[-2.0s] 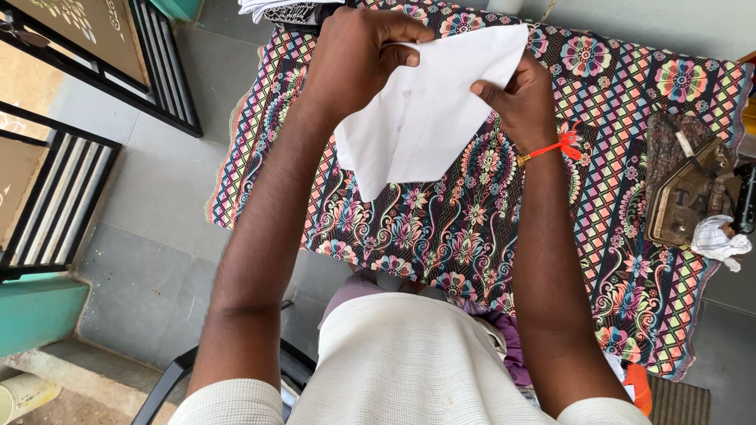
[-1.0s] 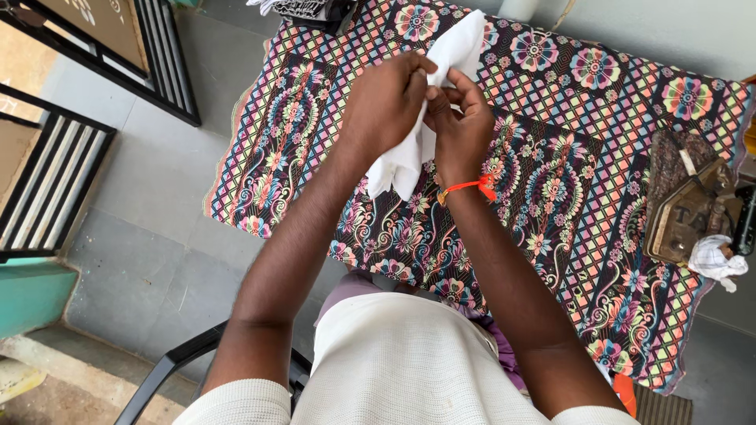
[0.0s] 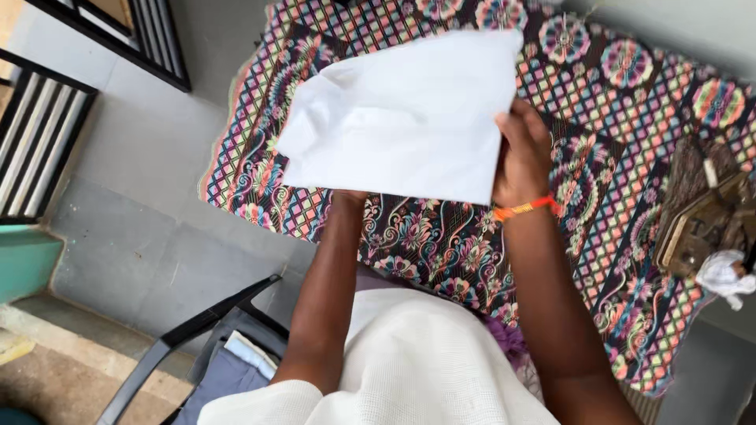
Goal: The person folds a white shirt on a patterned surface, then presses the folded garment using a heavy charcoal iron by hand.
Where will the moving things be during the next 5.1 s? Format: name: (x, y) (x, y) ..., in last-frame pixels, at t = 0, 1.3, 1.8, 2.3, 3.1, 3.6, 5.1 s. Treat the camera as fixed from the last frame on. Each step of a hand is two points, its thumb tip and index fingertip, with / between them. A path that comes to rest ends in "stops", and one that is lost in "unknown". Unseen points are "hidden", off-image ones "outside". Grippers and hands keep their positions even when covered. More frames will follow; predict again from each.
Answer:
white collared shirt: (404, 120) (437, 168) (433, 167) stops
left hand: (341, 125)/(377, 107) (412, 164)/(410, 153) (442, 165)/(417, 168) (417, 158)/(415, 172) (443, 194)/(433, 191) (483, 221)/(481, 216) (483, 218)/(488, 209)
right hand: (503, 115)/(496, 98) (493, 211)/(501, 201) (481, 206)/(489, 196) (490, 201)/(491, 193) (488, 209)/(493, 206) (492, 212)/(497, 208) (490, 217)/(499, 208)

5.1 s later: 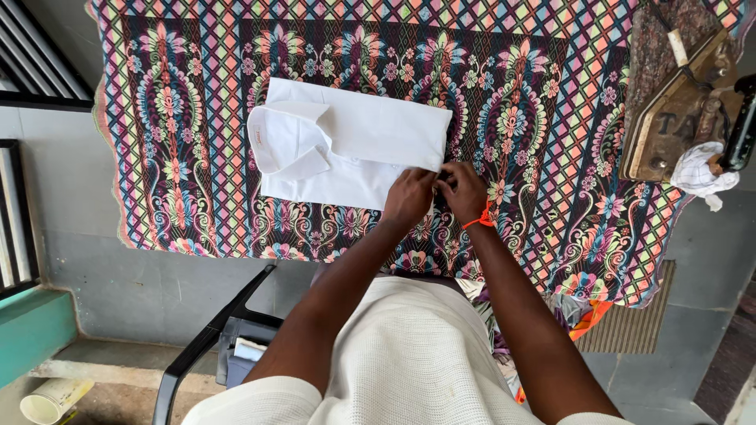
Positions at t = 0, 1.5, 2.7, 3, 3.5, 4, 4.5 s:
white collared shirt: (352, 144) (348, 143) (344, 141) (340, 144) (329, 138) stops
left hand: (429, 185)/(434, 172) (321, 144)/(302, 133) (297, 84)/(297, 82) (293, 84)/(273, 90) (341, 168)/(345, 135) (348, 180)/(336, 134) (344, 182)/(335, 137)
right hand: (439, 180)/(447, 167) (412, 171)/(417, 151) (328, 154)/(332, 140) (334, 159)/(332, 151) (354, 169)/(348, 157) (415, 108)/(423, 110) (424, 119)/(430, 119)

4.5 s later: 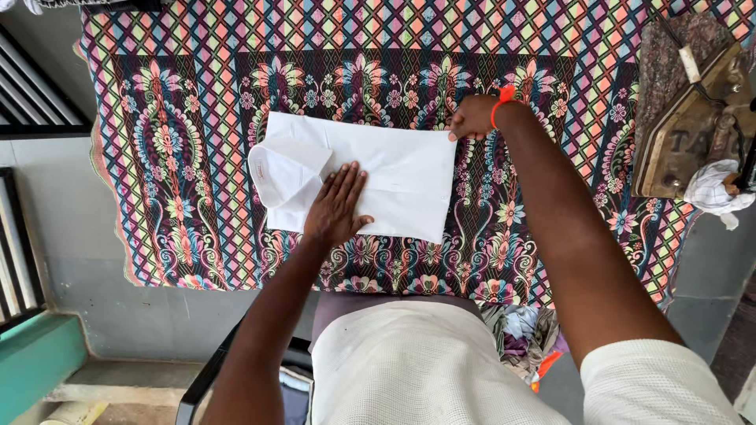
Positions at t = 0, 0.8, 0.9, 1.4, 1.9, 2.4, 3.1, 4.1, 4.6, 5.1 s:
white collared shirt: (357, 177) (360, 170) (360, 170) (360, 170) (360, 170) (374, 170) (381, 166) (376, 164) (384, 166) (384, 166)
heavy brass charcoal iron: (688, 132) (688, 132) (688, 132) (688, 132) (688, 132) (688, 132) (688, 132) (688, 132) (724, 122) (681, 133)
left hand: (376, 218)/(362, 170) (376, 221)/(370, 171) (374, 223)/(373, 170) (343, 205)/(369, 179) (336, 213)/(354, 189) (292, 209)/(284, 207) (305, 206)/(298, 207) (296, 207)/(292, 210) (329, 182)/(313, 174) (349, 167)/(342, 169)
right hand: (452, 141)/(457, 138) (403, 234)/(410, 199) (397, 240)/(398, 205) (453, 220)/(419, 209) (379, 219)/(392, 184) (393, 217)/(407, 180) (395, 214)/(410, 179) (406, 216)/(427, 180) (679, 114)/(719, 101) (699, 133)/(715, 136)

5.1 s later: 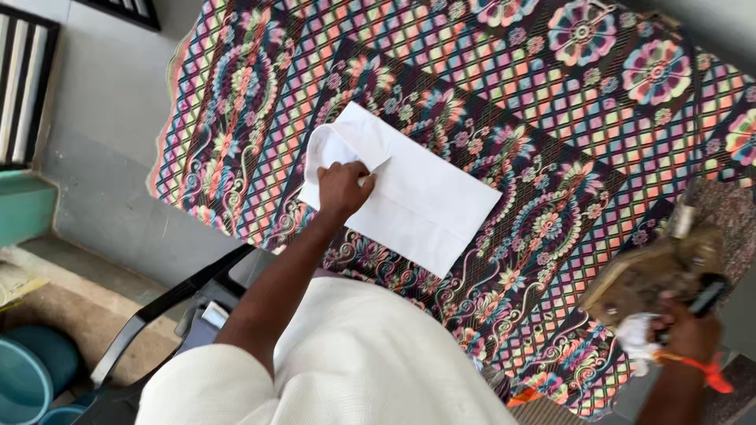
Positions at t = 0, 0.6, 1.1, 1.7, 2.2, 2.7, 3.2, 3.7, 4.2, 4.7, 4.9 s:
white collared shirt: (402, 189) (387, 176) (385, 184) (389, 187) (390, 195) (394, 198) (412, 189) (410, 191) (407, 186) stops
heavy brass charcoal iron: (656, 281) (383, 207) (359, 182) (368, 189) (354, 182) (378, 191) (390, 241) (385, 252) (380, 252) (337, 234) (316, 223)
left hand: (372, 177)/(365, 175) (367, 178)/(362, 171) (365, 183)/(359, 177) (365, 183)/(361, 178) (360, 158)/(356, 161) (367, 160)/(356, 160) (356, 192)/(348, 188) (376, 176)/(370, 175) (362, 176)/(353, 170) stops
right hand: (668, 287)/(679, 294) (424, 235)/(432, 240) (402, 214)/(417, 213) (415, 212)/(430, 210) (413, 218)/(426, 215) (430, 214)/(444, 209) (438, 251)/(448, 266) (438, 252)/(448, 266) (431, 250)/(443, 262) (415, 246)/(426, 248) (399, 237)/(411, 240)

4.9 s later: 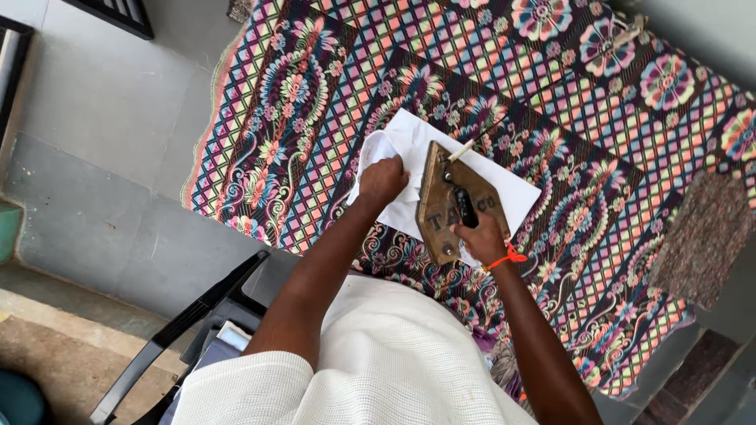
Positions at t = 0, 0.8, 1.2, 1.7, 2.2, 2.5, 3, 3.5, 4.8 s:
heavy brass charcoal iron: (459, 205) (453, 206) (432, 200) (424, 192) (412, 174) (428, 195) (437, 220) (466, 242) (601, 283)
left hand: (407, 173)/(396, 169) (406, 194)/(396, 180) (378, 194)/(372, 192) (356, 171)/(351, 166) (355, 169)/(352, 157) (369, 195)/(359, 187) (362, 191)/(357, 187) (369, 188)/(363, 182) (411, 176)/(400, 172)
right hand: (453, 228)/(464, 231) (451, 230)/(462, 229) (436, 224)/(446, 223) (425, 216)/(436, 214) (415, 195)/(426, 197) (433, 217)/(442, 216) (445, 244)/(450, 237) (470, 267)/(471, 255) (539, 254)/(547, 247)

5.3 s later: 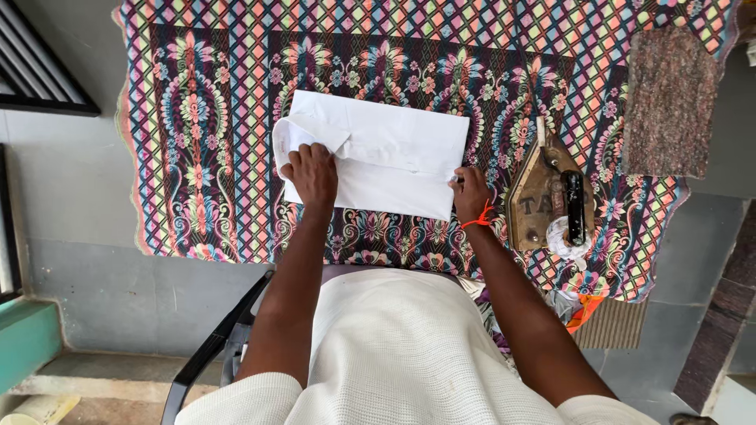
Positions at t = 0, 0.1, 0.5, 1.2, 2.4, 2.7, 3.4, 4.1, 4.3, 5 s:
white collared shirt: (373, 155) (371, 153) (367, 152) (358, 155) (358, 155) (360, 148) (368, 150) (364, 149) (367, 150) (380, 151)
heavy brass charcoal iron: (550, 198) (550, 198) (550, 198) (543, 192) (685, 137) stops
left hand: (329, 156)/(323, 157) (333, 160)/(331, 159) (354, 156)/(358, 148) (348, 176)/(352, 156) (424, 175)/(426, 165) (457, 183)/(451, 177) (459, 183)/(455, 186) (456, 188)/(452, 184) (459, 190)/(452, 185) (422, 195)/(407, 166)
right hand: (450, 182)/(458, 174) (448, 182)/(456, 175) (444, 181)/(449, 178) (533, 200)/(541, 204) (496, 175)/(496, 171) (465, 176)/(467, 169) (467, 176)/(469, 170) (463, 186)/(462, 182) (469, 168)/(469, 173) (457, 174)/(459, 178)

